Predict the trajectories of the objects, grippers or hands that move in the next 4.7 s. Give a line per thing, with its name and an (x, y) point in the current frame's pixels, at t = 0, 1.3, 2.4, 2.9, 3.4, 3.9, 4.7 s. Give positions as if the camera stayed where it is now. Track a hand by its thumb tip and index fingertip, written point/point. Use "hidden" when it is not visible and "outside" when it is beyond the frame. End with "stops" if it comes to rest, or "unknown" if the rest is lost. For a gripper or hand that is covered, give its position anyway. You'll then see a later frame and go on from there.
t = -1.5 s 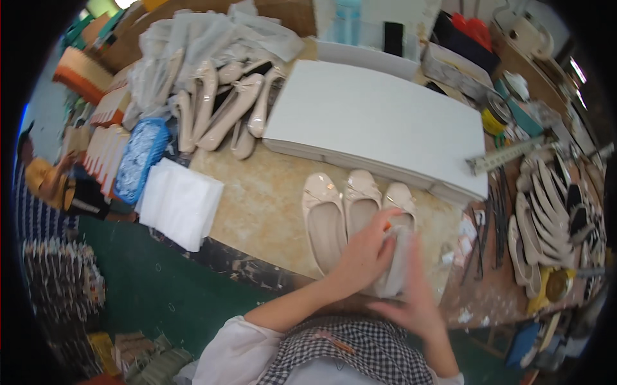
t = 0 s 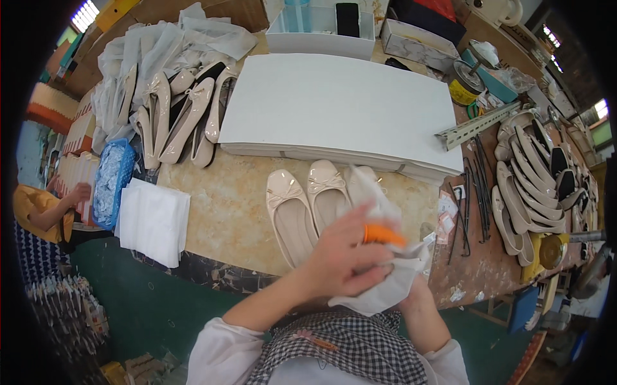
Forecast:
beige ballet flat with bow: (291, 218) (291, 218) (295, 221) (293, 223) (295, 222) (292, 203) (224, 228)
beige ballet flat with bow: (329, 200) (329, 200) (329, 200) (329, 200) (329, 200) (329, 200) (315, 223)
white tissue paper: (388, 260) (330, 198) (330, 198) (330, 198) (330, 198) (330, 198) (309, 201)
white tissue paper: hidden hidden (287, 196) (283, 202) (295, 191) (288, 175) hidden
thin black shoe support stick: hidden hidden hidden hidden (411, 198) (310, 196) hidden
left hand: (382, 258)/(384, 247) (330, 108)/(331, 83) (332, 278)/(321, 277) (290, 255)/(283, 240) (277, 232)/(297, 227) (282, 224)/(285, 201) (299, 231)/(297, 212)
right hand: (389, 232)/(386, 208) (367, 232)/(369, 211) (293, 216)/(286, 202) (372, 202)/(374, 192) (413, 223)/(416, 218) (320, 221)/(319, 201) (471, 233)/(472, 224)

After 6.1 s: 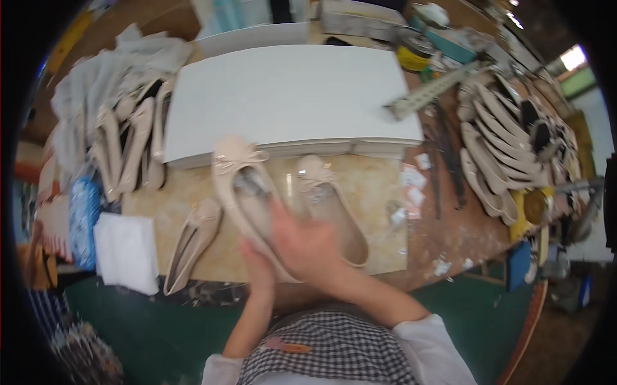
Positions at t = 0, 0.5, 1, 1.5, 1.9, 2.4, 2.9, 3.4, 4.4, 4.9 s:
beige ballet flat with bow: (193, 245) (193, 245) (193, 245) (193, 245) (193, 245) (185, 256) hidden hidden hidden hidden
beige ballet flat with bow: (251, 204) (220, 235) (220, 235) (220, 235) (220, 235) (226, 227) hidden hidden hidden hidden
beige ballet flat with bow: (333, 210) (334, 213) (313, 225) (260, 202) (257, 204) (253, 257) hidden hidden hidden hidden
beige ballet flat with bow: hidden hidden hidden hidden hidden hidden hidden (424, 192) (249, 224) (249, 224)
beige ballet flat with bow: (479, 183) (479, 183) (479, 183) (479, 183) (479, 183) (479, 183) (479, 183) (479, 183) (444, 226) (377, 223)
beige ballet flat with bow: (506, 206) (506, 206) (506, 206) (506, 206) (506, 206) (506, 206) (506, 206) (506, 206) (479, 205) (421, 208)
white tissue paper: (320, 194) (323, 193) (314, 197) (254, 180) hidden hidden hidden hidden hidden hidden
thin black shoe support stick: (260, 191) (227, 231) (227, 231) (227, 231) (227, 231) (228, 233) hidden hidden hidden hidden
thin black shoe support stick: hidden (436, 140) (441, 181) (292, 208) (286, 197) (270, 259) hidden hidden hidden hidden
left hand: (236, 234)/(259, 213) (308, 227)/(294, 203) (285, 230)/(315, 226) (251, 220)/(257, 200) (258, 228)/(259, 203) (247, 258)/(229, 239) (87, 168)/(79, 151) (419, 209)/(411, 193) (243, 149)/(218, 108) (333, 196)/(328, 188)
right hand: (278, 226)/(274, 202) (441, 147)/(444, 153) (471, 157)/(464, 154) (320, 251)/(312, 221) (307, 229)/(299, 205) (356, 229)/(346, 212) (440, 196)/(440, 186) (453, 202)/(458, 190) (466, 229)/(464, 222) (378, 209)/(374, 184)

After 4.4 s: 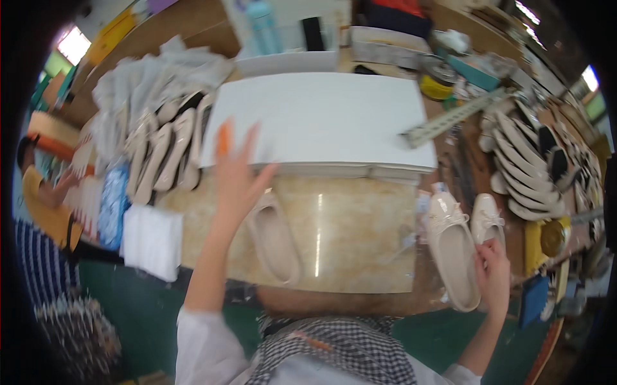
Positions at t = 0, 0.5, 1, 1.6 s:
beige ballet flat with bow: (451, 250) (382, 242) (299, 229) (299, 229)
beige ballet flat with bow: (489, 231) (427, 231) (348, 228) (354, 232)
white tissue paper: hidden (345, 192) (347, 242) (353, 218)
left hand: (268, 166)/(248, 129) (342, 214)/(339, 206) (335, 235)/(336, 216) (375, 293)/(363, 292)
right hand: (475, 255)/(473, 248) (385, 230)/(385, 206) (352, 261)/(361, 222) (359, 216)/(364, 192)

